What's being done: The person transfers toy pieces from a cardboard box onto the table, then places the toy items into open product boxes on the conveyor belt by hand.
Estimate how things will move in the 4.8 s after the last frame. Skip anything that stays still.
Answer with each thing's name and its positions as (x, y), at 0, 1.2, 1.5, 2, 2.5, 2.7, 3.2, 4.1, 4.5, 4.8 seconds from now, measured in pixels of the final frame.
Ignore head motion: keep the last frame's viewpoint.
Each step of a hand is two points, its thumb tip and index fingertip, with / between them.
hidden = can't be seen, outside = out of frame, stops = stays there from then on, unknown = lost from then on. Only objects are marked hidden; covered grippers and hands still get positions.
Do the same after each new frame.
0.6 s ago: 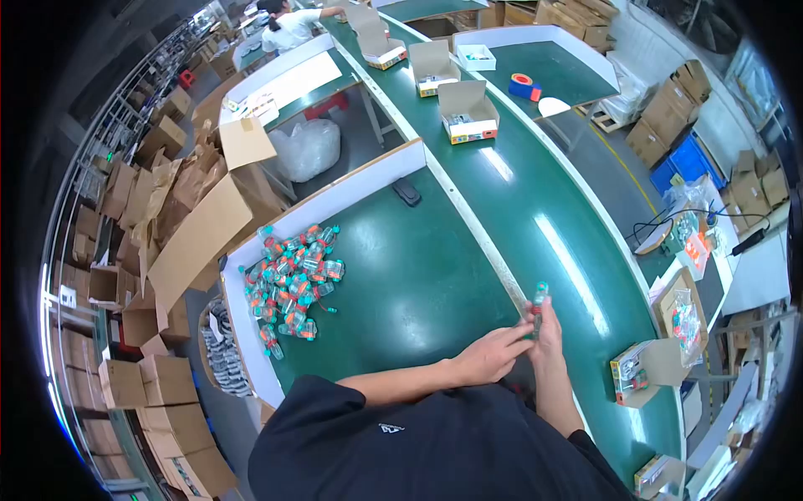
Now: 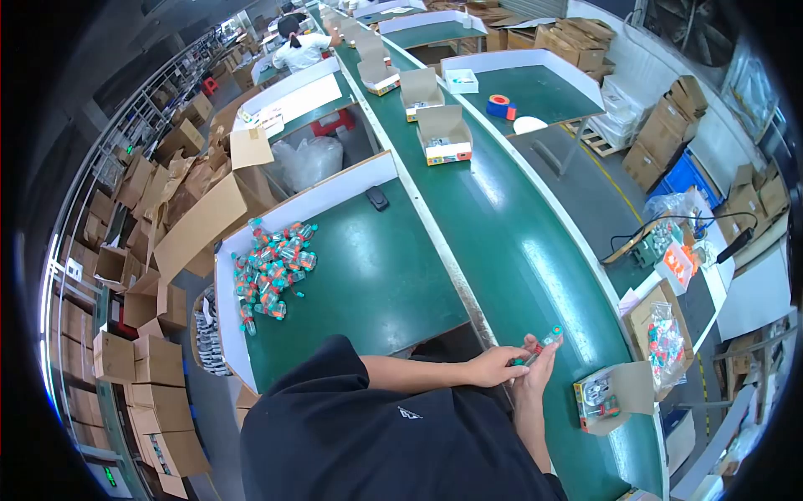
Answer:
clear toy with teal and orange parts: (541, 347) (540, 360) (531, 260) (532, 226) (536, 245) (537, 252) (539, 279) stops
open product box with gray disc: (444, 138) (453, 151) (484, 180) (513, 218) (533, 228) (532, 235) (533, 266) stops
clear toy with teal and orange parts: hidden hidden hidden hidden hidden hidden hidden (260, 287) (302, 310) (366, 315)
left hand: (526, 373)/(532, 356) (454, 176)/(456, 171) (478, 212)/(481, 211) (505, 262)/(511, 262) (505, 258)/(512, 260) (503, 257)/(511, 259) (436, 302)/(435, 281) (268, 294)/(255, 277) (296, 319)/(305, 310) (364, 318)/(371, 306)
right hand: (557, 344)/(551, 332) (544, 343)/(545, 342) (528, 250)/(533, 251) (536, 232)/(540, 228) (527, 250)/(540, 246) (520, 253)/(528, 249) (526, 390)/(526, 386) (407, 354)/(410, 347) (305, 327)/(308, 304) (363, 328)/(371, 316)

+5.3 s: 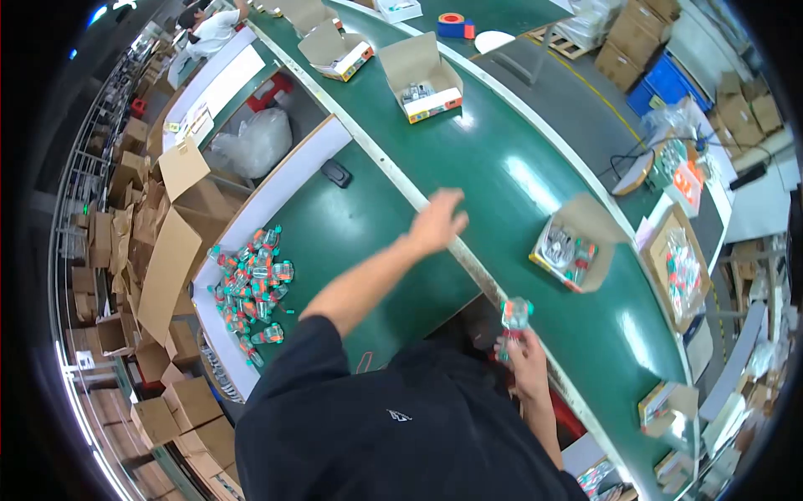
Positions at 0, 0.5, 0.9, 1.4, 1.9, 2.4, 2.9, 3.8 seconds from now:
clear toy with teal and orange parts: (581, 261) (581, 261) (581, 261) (581, 261) (599, 303) (615, 306) hidden hidden
open product box with gray disc: (575, 248) (575, 248) (575, 248) (575, 248) (595, 286) (614, 298) (614, 298) hidden
clear toy with teal and orange parts: (513, 323) (503, 181) (469, 106) (475, 130) (491, 148) (510, 170) hidden hidden
open product box with gray disc: (423, 81) (441, 98) (451, 106) (457, 116) (479, 135) (500, 155) stops
left hand: (464, 216)/(458, 194) (441, 136)/(443, 134) (451, 150)/(451, 151) (430, 144)/(439, 146) (451, 161)/(463, 164) (447, 239)/(450, 212) (370, 352)/(352, 331) (420, 452)/(422, 449)
right hand: (505, 346)/(507, 330) (506, 194)/(515, 178) (470, 118)/(478, 104) (469, 154)/(473, 147) (577, 312)/(577, 310) (550, 338)/(560, 326) (482, 375)/(481, 368) (324, 362)/(319, 329)

